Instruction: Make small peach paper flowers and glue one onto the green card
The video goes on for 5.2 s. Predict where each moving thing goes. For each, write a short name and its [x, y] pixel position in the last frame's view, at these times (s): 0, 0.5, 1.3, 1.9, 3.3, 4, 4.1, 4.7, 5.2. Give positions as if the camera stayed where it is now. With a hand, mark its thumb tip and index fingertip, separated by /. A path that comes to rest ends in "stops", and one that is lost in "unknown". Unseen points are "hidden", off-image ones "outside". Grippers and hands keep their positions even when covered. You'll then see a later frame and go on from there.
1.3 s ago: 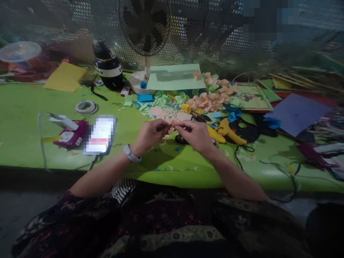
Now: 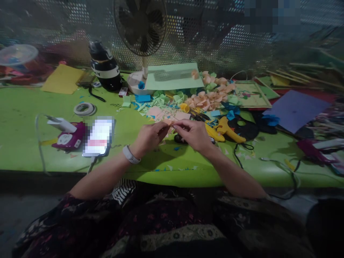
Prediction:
small peach paper flower: [171, 124] [170, 124] [173, 124] [174, 124] [166, 117] [168, 117] [168, 118] [169, 117] [216, 96]
thin blue pen: [184, 128] [183, 127] [184, 125] [184, 125] [184, 118] [186, 125] [186, 124] [185, 123] [191, 126]
left hand: [169, 129]/[169, 129] [170, 128]/[168, 129] [172, 130]/[171, 130] [171, 131]/[171, 131] [162, 113]/[160, 112] [166, 119]/[163, 122] stops
right hand: [173, 126]/[170, 126] [173, 126]/[172, 124] [177, 124]/[176, 122] [177, 123]/[176, 121] [175, 122]/[172, 121] [177, 122]/[175, 116] [178, 120]/[177, 114] [177, 120]/[175, 121] [216, 98]/[214, 98]

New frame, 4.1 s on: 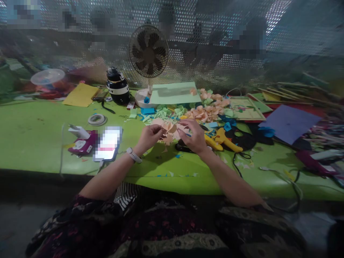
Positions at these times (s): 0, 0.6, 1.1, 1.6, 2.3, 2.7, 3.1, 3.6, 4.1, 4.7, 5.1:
small peach paper flower: [170, 128] [170, 127] [212, 110] [213, 111] hidden hidden hidden hidden hidden hidden hidden
small peach paper square: hidden hidden hidden [167, 127] [160, 131] [168, 126] [158, 117] [158, 118] [163, 128] stops
black-handled scissors: [199, 127] [199, 127] [199, 127] [199, 127] [199, 127] [199, 127] [199, 127] [199, 127] [199, 127] [199, 129] [206, 129]
left hand: [167, 130]/[165, 133] [168, 128]/[164, 132] [168, 128]/[164, 132] [165, 124]/[162, 128] [160, 132]/[158, 134] [167, 127]/[162, 126] [163, 122]/[160, 123] [164, 122]/[161, 125] [164, 126]/[164, 123] [166, 126]/[164, 121] [163, 123]/[160, 123]
right hand: [178, 129]/[177, 124] [178, 130]/[176, 131] [213, 112]/[211, 112] [215, 111]/[212, 113] [184, 122]/[181, 122] [173, 128]/[172, 128] [201, 116]/[198, 116] [219, 133]/[219, 134] [202, 130]/[203, 129] [204, 133]/[206, 133] [214, 135]/[215, 136]

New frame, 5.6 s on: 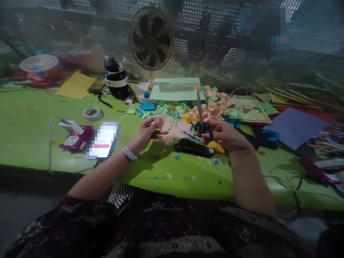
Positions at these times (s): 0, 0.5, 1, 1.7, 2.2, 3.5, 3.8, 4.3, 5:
small peach paper square: [163, 125] [164, 123] [159, 117] [162, 121] [162, 121] [162, 122] [162, 122] stops
black-handled scissors: [202, 120] [181, 135] [179, 136] stops
left hand: [163, 120]/[162, 119] [165, 120]/[160, 126] [159, 115]/[156, 121] [162, 119]/[160, 124] [162, 118]/[160, 124] [163, 118]/[160, 124] [162, 118]/[159, 124] [164, 120]/[161, 126] [164, 121]/[162, 125]
right hand: [201, 137]/[199, 130] [180, 142]/[185, 140] [176, 145]/[184, 143] stops

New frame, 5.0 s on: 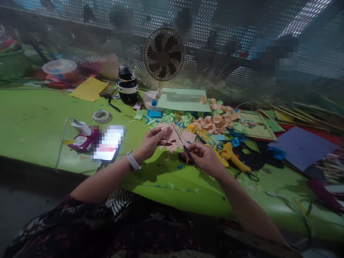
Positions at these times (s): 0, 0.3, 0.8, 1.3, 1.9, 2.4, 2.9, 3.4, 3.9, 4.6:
small peach paper square: [170, 133] [169, 133] [169, 134] [171, 140] [171, 139] [166, 137] [162, 138] [162, 137] [169, 138] [163, 134]
black-handled scissors: [185, 148] [184, 148] [183, 147] [182, 149] [182, 150] [184, 145] [205, 137] [203, 138] hidden hidden
left hand: [171, 130]/[169, 134] [171, 129]/[169, 133] [171, 129]/[169, 133] [170, 130]/[173, 123] [170, 131]/[173, 125] [168, 132]/[171, 125] [166, 131]/[168, 129] [166, 130]/[168, 129] [171, 135]/[172, 131] [167, 133]/[167, 131]
right hand: [181, 153]/[186, 154] [180, 154]/[186, 156] [179, 154]/[186, 156] [178, 155]/[185, 156] [176, 156]/[184, 157] [182, 151]/[185, 155] [204, 137]/[207, 139] [206, 140]/[207, 141] [174, 142]/[173, 132] [184, 136]/[181, 133]

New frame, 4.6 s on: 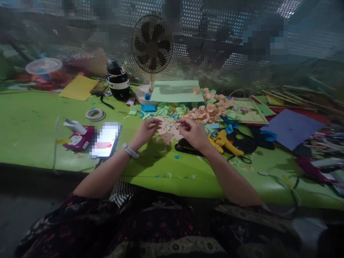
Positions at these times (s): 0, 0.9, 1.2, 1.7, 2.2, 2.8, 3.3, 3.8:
thin blue pen: [190, 136] [190, 136] [190, 136] [190, 136] [190, 136] [187, 133] [187, 129] [185, 127]
left hand: [162, 126]/[162, 124] [169, 136]/[170, 134] [169, 132]/[169, 130] [164, 127]/[166, 125] [162, 121]/[159, 119] [165, 126]/[163, 119] [163, 125]/[163, 118] [168, 129]/[167, 118]
right hand: [179, 127]/[175, 124] [173, 136]/[166, 126] [189, 121]/[186, 111] [195, 122]/[193, 122] [199, 121]/[198, 121] [191, 135]/[188, 135] [189, 133]/[187, 132] [179, 128]/[182, 128]

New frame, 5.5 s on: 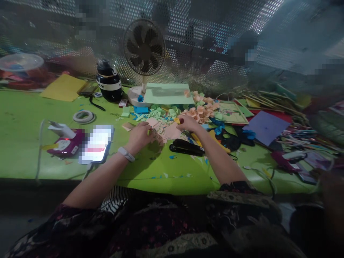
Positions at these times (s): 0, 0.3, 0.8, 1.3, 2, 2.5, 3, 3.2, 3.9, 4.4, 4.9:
peach paper strip: [172, 131] [172, 131] [173, 129] [163, 123] [161, 128] [163, 126] stops
left hand: [153, 132]/[153, 133] [154, 132]/[154, 134] [156, 133]/[155, 134] [162, 132]/[159, 119] [160, 126]/[159, 127] [159, 122]/[164, 123] [166, 130]/[167, 126] [165, 130]/[166, 127] [165, 129]/[166, 126] [165, 127]/[163, 131] [165, 128]/[163, 132]
right hand: [178, 127]/[179, 124] [176, 130]/[176, 122] [178, 125]/[177, 122] [172, 120]/[167, 122] [170, 134]/[159, 131] [167, 127]/[169, 131] [166, 128]/[172, 132] [167, 129]/[173, 133] [170, 124]/[174, 127] [168, 126]/[173, 133] [166, 130]/[168, 133]

